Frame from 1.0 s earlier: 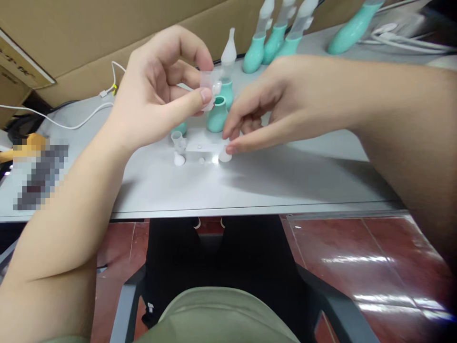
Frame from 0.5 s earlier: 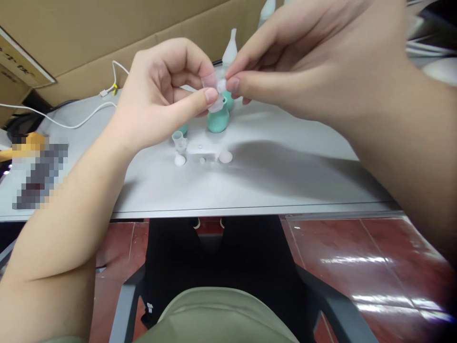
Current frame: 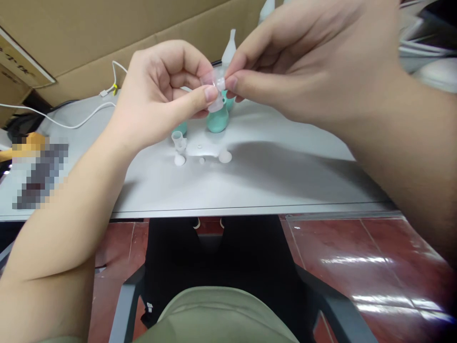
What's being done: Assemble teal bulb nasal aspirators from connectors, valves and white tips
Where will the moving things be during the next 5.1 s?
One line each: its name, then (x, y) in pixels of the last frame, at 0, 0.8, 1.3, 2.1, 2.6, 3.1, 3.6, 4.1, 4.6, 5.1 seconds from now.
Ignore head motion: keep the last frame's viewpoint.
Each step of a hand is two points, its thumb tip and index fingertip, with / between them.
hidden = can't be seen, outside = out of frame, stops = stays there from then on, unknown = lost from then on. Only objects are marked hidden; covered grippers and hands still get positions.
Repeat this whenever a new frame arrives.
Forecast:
clear plastic connector: (215, 89) (220, 82) (219, 81) (220, 84) (225, 86) (223, 86) (220, 86) (220, 86) (211, 94) (216, 134)
small translucent valve cap: (222, 84) (227, 77) (226, 73) (228, 76) (233, 78) (231, 77) (229, 76) (229, 77) (236, 85) (234, 135)
left hand: (236, 102)/(223, 88) (251, 80)/(227, 80) (246, 77)/(222, 78) (247, 71)/(225, 77) (261, 72)/(230, 79) (236, 79)/(222, 81) (234, 76)/(220, 81) (248, 74)/(221, 82) (229, 101)/(217, 94) (218, 140)/(212, 141)
right hand: (217, 88)/(218, 89) (232, 68)/(231, 69) (243, 66)/(238, 71) (236, 62)/(222, 72) (239, 57)/(227, 64) (238, 60)/(219, 65) (227, 67)/(226, 72) (237, 63)/(231, 73) (234, 80)/(236, 83) (239, 130)/(237, 131)

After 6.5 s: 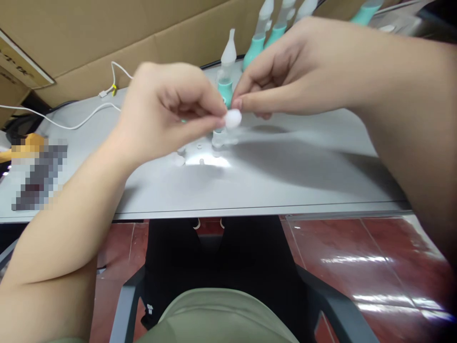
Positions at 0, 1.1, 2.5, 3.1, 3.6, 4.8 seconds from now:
white nozzle tip: (232, 118) (220, 83) (219, 77) (222, 82) (222, 122) (219, 158)
left hand: (229, 119)/(225, 128) (235, 102)/(233, 89) (234, 93)/(228, 87) (229, 104)/(231, 92) (215, 129)/(231, 129) (215, 143)/(224, 148)
right hand: (235, 102)/(237, 110) (222, 81)/(212, 84) (224, 67)/(218, 76) (218, 92)/(231, 76) (247, 120)/(239, 123) (233, 133)/(241, 125)

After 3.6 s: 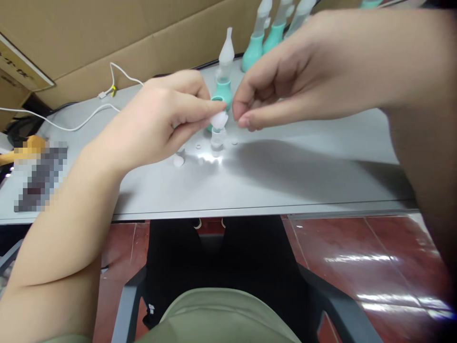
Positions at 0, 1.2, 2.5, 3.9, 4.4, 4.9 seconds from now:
white nozzle tip: (219, 120) (214, 159) stops
teal bulb: (224, 92) (224, 92) (211, 36) (187, 83) stops
clear plastic connector: (224, 72) (224, 72) outside (219, 67) (224, 69) (226, 68)
white nozzle tip: (227, 50) (227, 50) outside (250, 43) (255, 47) (257, 43)
small translucent valve cap: hidden hidden outside (221, 79) (227, 83) (228, 81)
left hand: (212, 128)/(230, 128) (212, 142)/(223, 148) (197, 53)/(198, 24) (206, 105)/(211, 79) (216, 103)/(216, 84) (209, 98)/(215, 79)
right hand: (246, 118)/(238, 121) (232, 132)/(240, 124) (227, 7)/outside (202, 67)/(221, 73) (211, 83)/(229, 71) (230, 66)/(234, 67)

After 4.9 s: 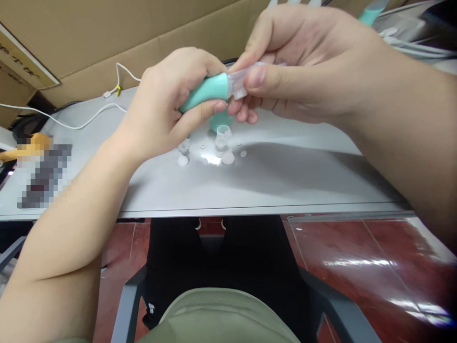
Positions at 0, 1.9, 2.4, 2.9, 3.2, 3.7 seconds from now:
teal bulb: (205, 93) (254, 110) stops
clear plastic connector: (239, 83) hidden (249, 69) (222, 87) (213, 92) (210, 90)
white nozzle tip: (267, 67) hidden (307, 38) (254, 62) (236, 68) (235, 63)
left hand: (222, 107)/(227, 91) (242, 120)/(258, 94) (284, 110)/(283, 59) (243, 111)/(225, 90) (267, 132)/(266, 85) (229, 104)/(224, 92)

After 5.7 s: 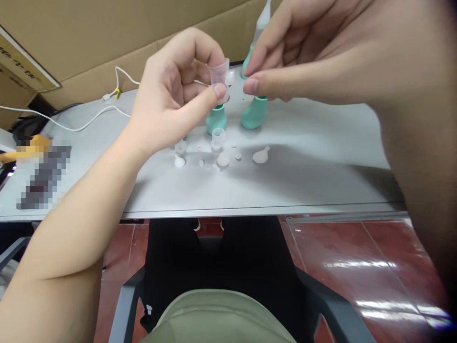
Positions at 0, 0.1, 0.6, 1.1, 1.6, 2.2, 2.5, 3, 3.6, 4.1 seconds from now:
clear plastic connector: (220, 79) (223, 79) (229, 79) (229, 80) (230, 77) (231, 82) (232, 85) (228, 81) (232, 85) (230, 88)
small translucent valve cap: (230, 78) (233, 78) (235, 70) (235, 70) (235, 68) (237, 75) (238, 77) (236, 72) (240, 75) (240, 78)
left hand: (249, 87)/(233, 84) (282, 93)/(271, 31) (253, 78)/(229, 85) (244, 102)/(235, 77) (248, 87)/(225, 77) (247, 81)/(230, 86) (258, 89)/(234, 87) (264, 75)/(230, 80) (276, 80)/(235, 86) (269, 88)/(233, 87)
right hand: (238, 99)/(248, 76) (229, 88)/(234, 75) (229, 68)/(225, 72) (232, 70)/(227, 71) (239, 60)/(226, 73) (245, 68)/(227, 80) (240, 72)/(227, 84) (231, 67)/(241, 74) (242, 72)/(238, 83) (233, 78)/(245, 77)

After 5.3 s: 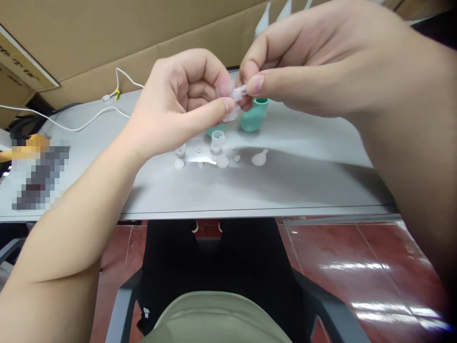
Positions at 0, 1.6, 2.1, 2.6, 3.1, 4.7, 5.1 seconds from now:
clear plastic connector: (229, 103) (221, 101) (222, 102) (231, 109) hidden hidden (256, 137)
white nozzle tip: (259, 158) (259, 158) (259, 158) (259, 158) (259, 158) (245, 138) (232, 98)
small translucent valve cap: (240, 92) hidden (261, 142) stops
left hand: (244, 106)/(232, 103) (246, 110)/(220, 93) (231, 116)/(225, 90) (229, 126)/(240, 58) (229, 123)/(238, 87) (237, 117)/(242, 98) (255, 94)/(248, 76)

